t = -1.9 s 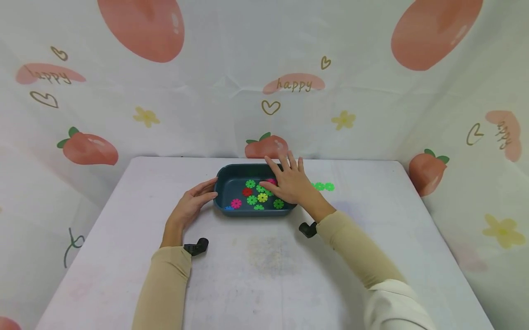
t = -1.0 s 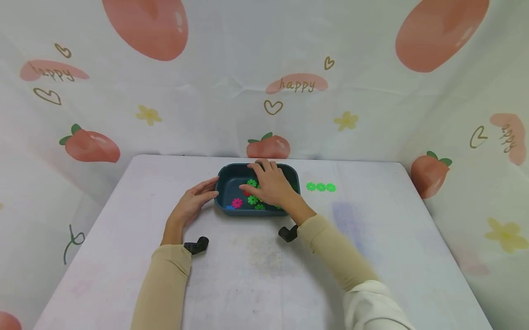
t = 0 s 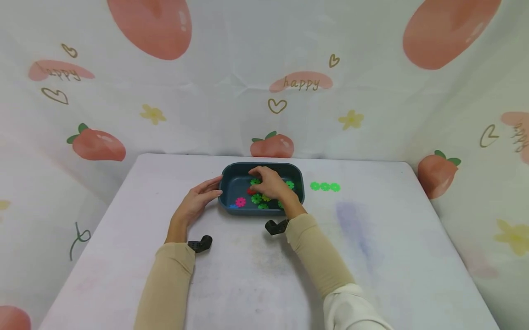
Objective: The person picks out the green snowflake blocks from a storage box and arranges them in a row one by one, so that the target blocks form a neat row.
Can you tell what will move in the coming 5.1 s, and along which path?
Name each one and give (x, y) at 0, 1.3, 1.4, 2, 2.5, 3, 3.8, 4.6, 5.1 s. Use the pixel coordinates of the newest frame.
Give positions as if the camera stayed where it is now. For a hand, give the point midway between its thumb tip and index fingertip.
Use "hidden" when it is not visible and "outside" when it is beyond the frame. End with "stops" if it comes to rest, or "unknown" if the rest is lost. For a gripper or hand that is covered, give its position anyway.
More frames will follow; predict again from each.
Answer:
green snowflake block: (255, 182) (253, 186) (253, 186) (253, 189) (255, 178) (266, 169) (291, 167) (312, 171) (327, 175)
right hand: (246, 181) (249, 185) (248, 186) (249, 189) (250, 177) (263, 169) (290, 164) (312, 169) (327, 172)

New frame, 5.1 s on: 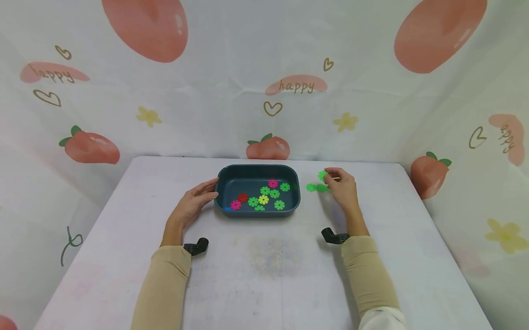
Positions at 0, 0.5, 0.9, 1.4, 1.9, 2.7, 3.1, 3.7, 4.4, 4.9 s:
green snowflake block: (322, 176) (337, 182) (341, 188) (340, 188) (339, 189) hidden hidden hidden (340, 190) (340, 190)
right hand: (323, 173) (339, 179) (343, 185) (343, 186) (343, 184) (330, 163) (316, 163) unknown

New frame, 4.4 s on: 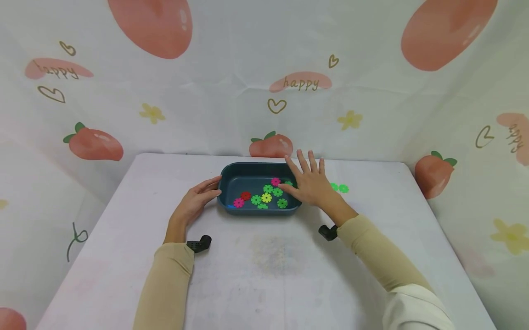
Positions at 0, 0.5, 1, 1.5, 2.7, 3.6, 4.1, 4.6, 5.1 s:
green snowflake block: (256, 200) (256, 200) (256, 200) (256, 200) (256, 199) (263, 183) (272, 177) (284, 174) (298, 173)
right hand: (281, 172) (267, 178) (253, 183) (247, 192) (250, 200) (258, 183) (269, 175) (281, 172) (296, 170)

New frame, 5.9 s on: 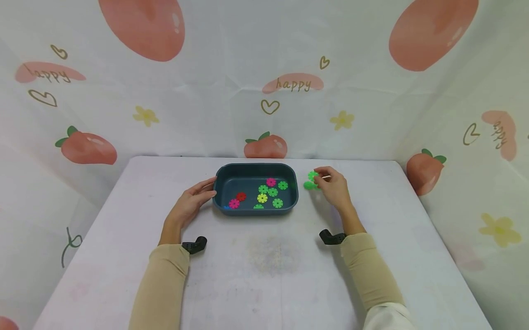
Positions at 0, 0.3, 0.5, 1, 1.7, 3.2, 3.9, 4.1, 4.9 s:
green snowflake block: (312, 177) (321, 180) (329, 180) (342, 183) (347, 186) hidden (347, 188) stops
right hand: (312, 174) (322, 177) (330, 178) (345, 181) (350, 186) (324, 166) (303, 171) (298, 172) unknown

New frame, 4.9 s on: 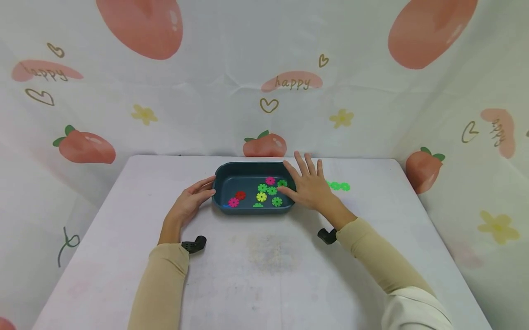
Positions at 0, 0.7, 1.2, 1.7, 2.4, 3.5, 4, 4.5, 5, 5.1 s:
green snowflake block: (258, 205) (258, 205) (258, 205) (257, 206) (257, 206) (257, 182) (265, 177) (276, 171) (290, 170) (293, 170)

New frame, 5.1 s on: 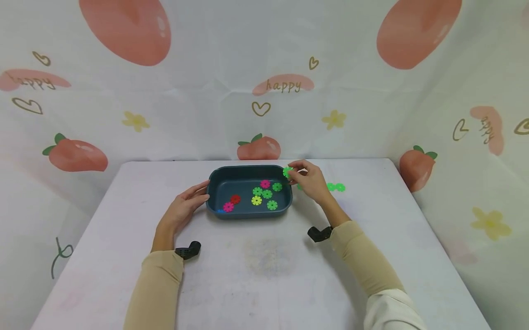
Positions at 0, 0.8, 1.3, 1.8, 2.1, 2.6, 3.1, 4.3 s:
green snowflake block: (287, 172) (304, 175) (319, 178) (335, 178) (344, 181) (348, 185) (349, 186) hidden
right hand: (287, 169) (305, 172) (320, 176) (337, 175) (346, 177) (352, 182) (353, 185) (334, 170)

